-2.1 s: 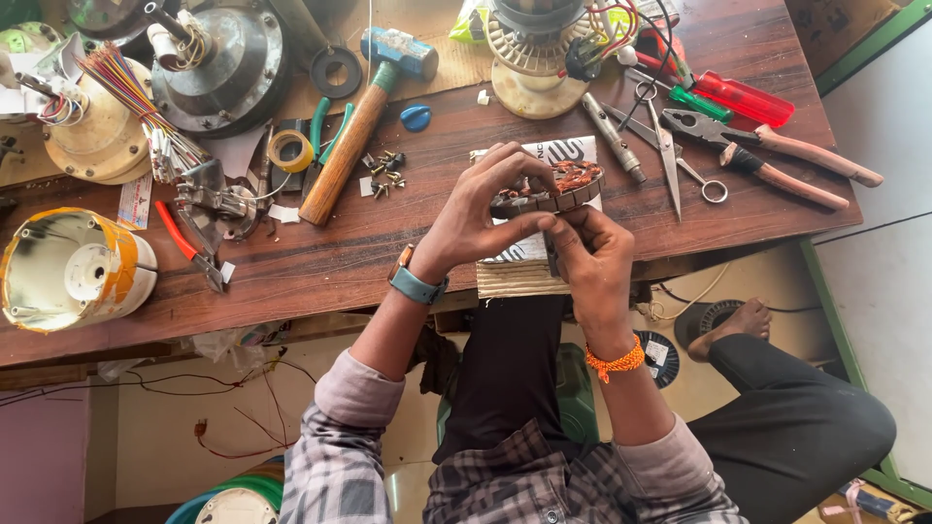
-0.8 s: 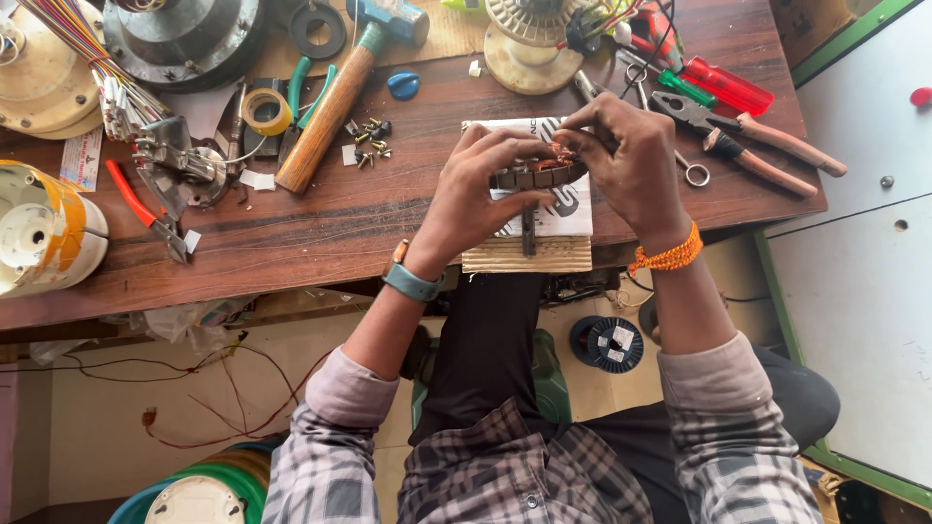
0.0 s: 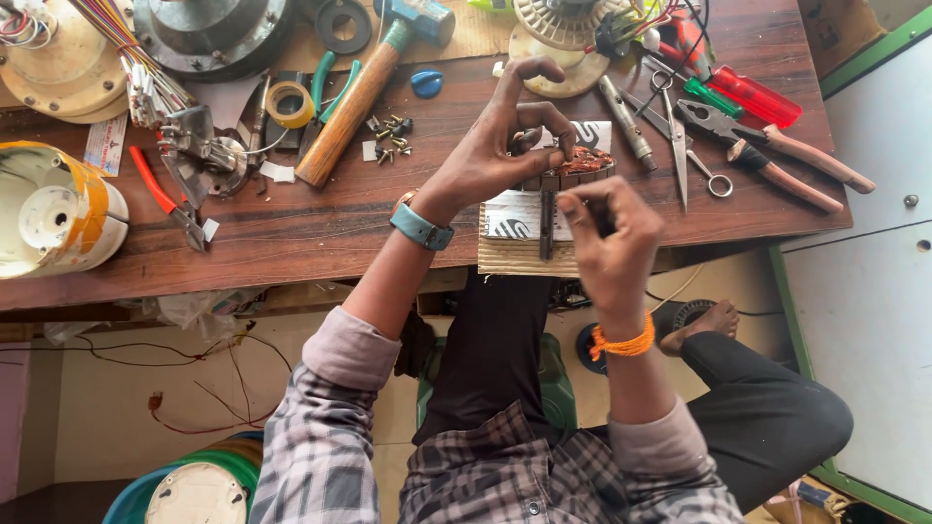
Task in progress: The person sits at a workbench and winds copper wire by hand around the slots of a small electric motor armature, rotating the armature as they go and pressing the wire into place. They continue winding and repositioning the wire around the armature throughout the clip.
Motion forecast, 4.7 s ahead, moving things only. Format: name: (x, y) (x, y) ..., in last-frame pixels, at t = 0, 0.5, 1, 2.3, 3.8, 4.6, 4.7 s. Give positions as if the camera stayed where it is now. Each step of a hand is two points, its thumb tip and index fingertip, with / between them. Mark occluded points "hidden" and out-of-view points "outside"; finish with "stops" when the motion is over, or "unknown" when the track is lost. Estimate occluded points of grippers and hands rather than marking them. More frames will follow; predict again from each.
motor armature with copper windings: (568, 170) (536, 180) (596, 175) (574, 177) (576, 170) (562, 166) (566, 168)
thin copper wire: (561, 192) (501, 214) (597, 211) (578, 138) (607, 148) (565, 178) (558, 191)
left hand: (564, 156)/(556, 66) (522, 170)/(517, 74) (611, 202)/(631, 141) (587, 157)/(565, 82) (586, 192)/(581, 152) (569, 162)/(547, 46) (561, 160)/(543, 48)
right hand: (556, 184)/(567, 188) (502, 217)/(507, 221) (607, 219)/(613, 224) (578, 132)/(599, 124) (616, 142)/(625, 140) (570, 181)/(585, 189) (561, 195)/(575, 204)

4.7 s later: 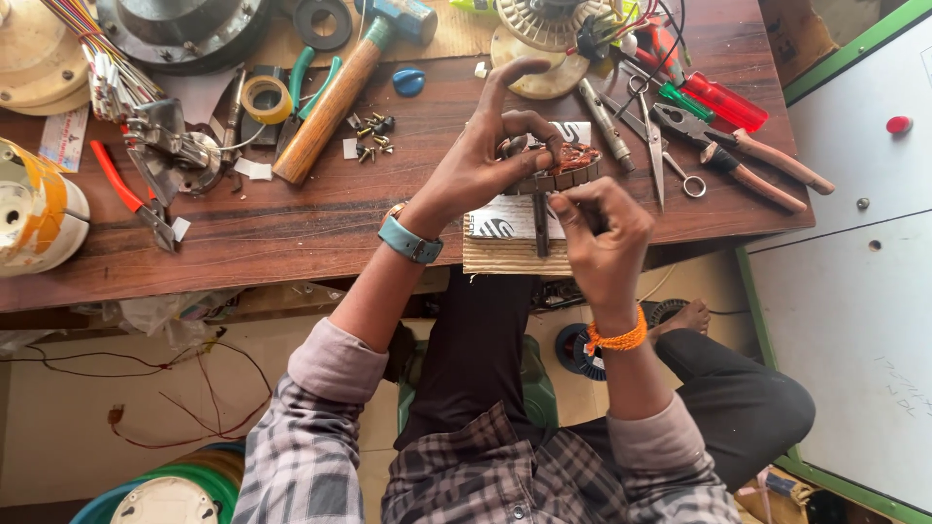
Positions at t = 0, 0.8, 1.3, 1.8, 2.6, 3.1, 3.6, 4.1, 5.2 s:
motor armature with copper windings: (558, 170) (569, 176) (574, 162) (554, 171) (574, 180) (568, 179) (569, 173) (561, 172) (585, 183)
thin copper wire: (550, 192) (604, 164) (581, 132) (571, 175) (624, 181) (602, 149) (577, 127) (552, 197) (604, 211)
left hand: (554, 163)/(537, 55) (576, 192)/(578, 156) (582, 181)/(566, 84) (567, 164)/(546, 50) (583, 194)/(596, 153) (583, 191)/(581, 151) (579, 161)/(561, 55) (550, 171)/(535, 57) (590, 203)/(615, 159)
right hand: (553, 196)/(566, 205) (606, 163)/(620, 167) (584, 126)/(595, 122) (574, 178)/(585, 174) (627, 180)/(633, 187) (606, 141)/(614, 140) (577, 121)/(598, 116) (555, 198)/(566, 208) (611, 213)/(604, 214)

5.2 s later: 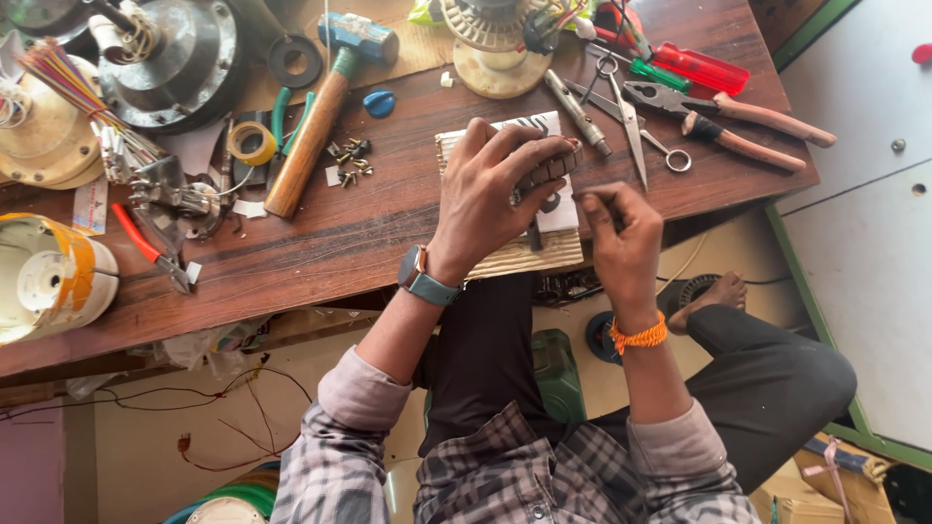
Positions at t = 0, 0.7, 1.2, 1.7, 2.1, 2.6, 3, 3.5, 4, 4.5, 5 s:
motor armature with copper windings: (546, 170) (528, 170) (519, 166) (526, 163) (532, 168) (530, 169) (513, 168) (519, 163) (532, 165) stops
thin copper wire: (578, 194) (557, 136) (527, 131) (522, 198) (580, 180) (554, 137) (516, 122) (527, 178) (558, 201) (581, 145) (575, 139)
left hand: (556, 189)/(568, 142) (542, 190)/(537, 139) (527, 156)/(487, 41) (525, 161)/(528, 110) (551, 183)/(550, 140) (544, 182)/(538, 143) (512, 142)/(482, 58) (514, 160)/(483, 70) (549, 187)/(541, 138) (543, 182)/(539, 142) (546, 177)/(537, 141)
right hand: (583, 195)/(580, 196) (559, 132)/(566, 126) (523, 125)/(539, 119) (523, 198)/(534, 201) (578, 181)/(590, 186) (552, 131)/(569, 129) (519, 123)/(533, 109) (531, 177)/(540, 172) (558, 204)/(566, 204) (585, 144)/(597, 142) (580, 139)/(593, 133)

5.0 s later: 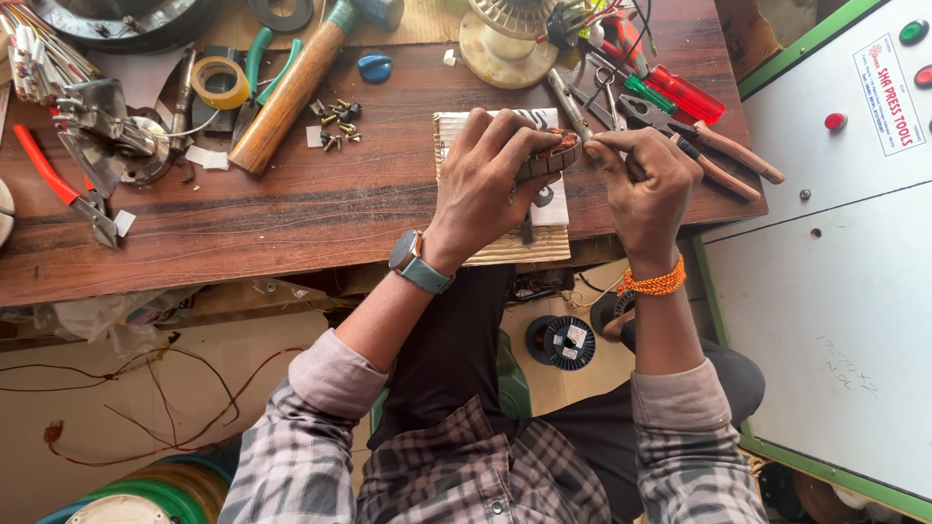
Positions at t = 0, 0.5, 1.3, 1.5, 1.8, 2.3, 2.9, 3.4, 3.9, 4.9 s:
motor armature with copper windings: (546, 162) (534, 161) (530, 158) (527, 159) (543, 160) (550, 166) (529, 161) (536, 160) (531, 161) (541, 166)
thin copper wire: (584, 143) (560, 127) (537, 177) (524, 189) (553, 195) (589, 144) (537, 117) (548, 113) (549, 160) (602, 180)
left hand: (550, 176)/(551, 138) (555, 183)/(540, 123) (518, 151)/(516, 57) (513, 148)/(508, 68) (550, 188)/(552, 137) (555, 180)/(562, 143) (540, 139)/(500, 38) (549, 148)/(525, 21) (541, 151)/(516, 34) (556, 187)/(570, 144)
right hand: (588, 144)/(601, 140) (561, 118)/(573, 115) (536, 177)/(550, 178) (530, 190)/(536, 192) (554, 199)/(558, 196) (590, 141)/(602, 138) (540, 112)/(554, 104) (547, 108)/(564, 104) (549, 161)/(563, 159) (605, 181)/(605, 186)

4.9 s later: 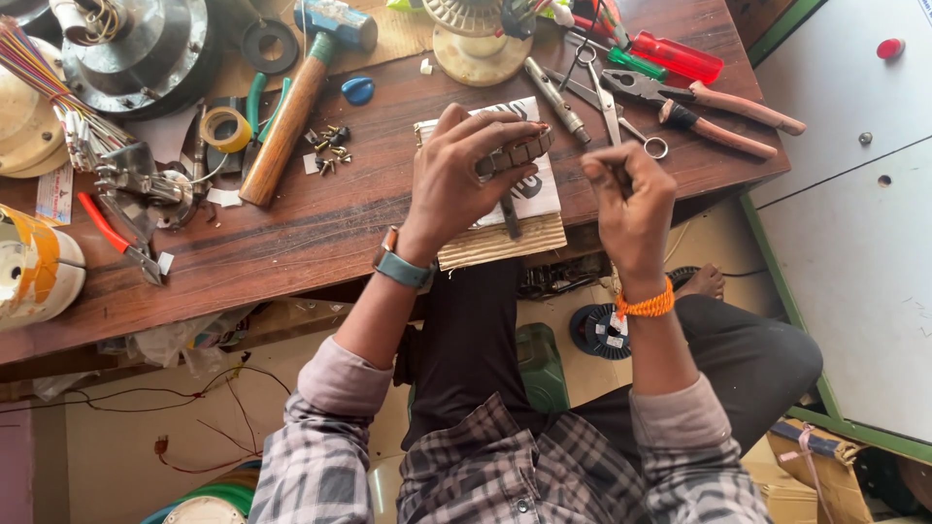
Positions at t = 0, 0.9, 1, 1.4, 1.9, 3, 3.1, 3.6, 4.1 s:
motor armature with copper windings: (511, 153) (489, 155) (491, 144) (476, 153) (498, 148) (487, 153) (489, 152) (504, 148) (509, 151)
thin copper wire: (580, 157) (495, 103) (486, 102) (492, 141) (502, 196) (481, 108) (481, 102) (504, 175) (570, 173)
left hand: (531, 172)/(535, 126) (516, 176)/(483, 90) (496, 150)/(456, 55) (481, 148)/(445, 29) (518, 178)/(513, 100) (490, 134)/(450, 38) (494, 139)/(451, 36) (500, 141)/(503, 95) (521, 172)/(522, 125)
right hand: (582, 158)/(585, 163) (501, 96)/(504, 92) (487, 97)/(494, 88) (494, 137)/(510, 137) (506, 195)/(516, 199) (489, 99)/(489, 88) (484, 94)/(491, 88) (506, 177)/(512, 178) (571, 172)/(578, 176)

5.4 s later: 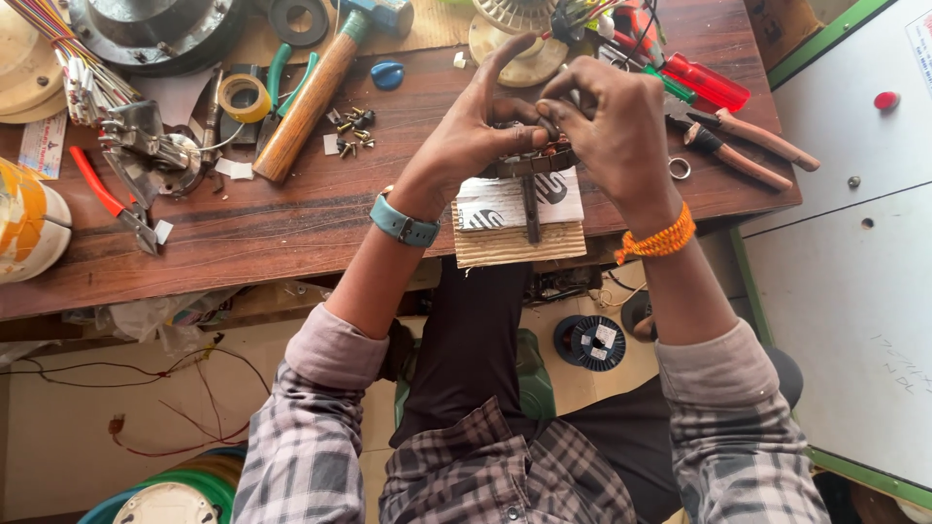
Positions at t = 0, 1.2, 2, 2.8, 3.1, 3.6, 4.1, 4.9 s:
thin copper wire: (540, 108) (594, 147) (546, 104) (542, 193) (551, 172) (537, 189) (536, 198) (606, 151)
left hand: (552, 145)/(529, 31) (551, 177)/(555, 138) (557, 145)/(527, 26) (552, 192)/(563, 106) (547, 134)/(561, 67) (535, 133)/(543, 120) (526, 142)/(531, 129) (560, 177)/(561, 138)
right hand: (543, 99)/(547, 93) (602, 143)/(610, 147) (547, 95)/(551, 91) (541, 192)/(548, 187) (552, 173)/(560, 177) (536, 190)/(544, 192) (540, 195)/(527, 207) (614, 150)/(618, 150)

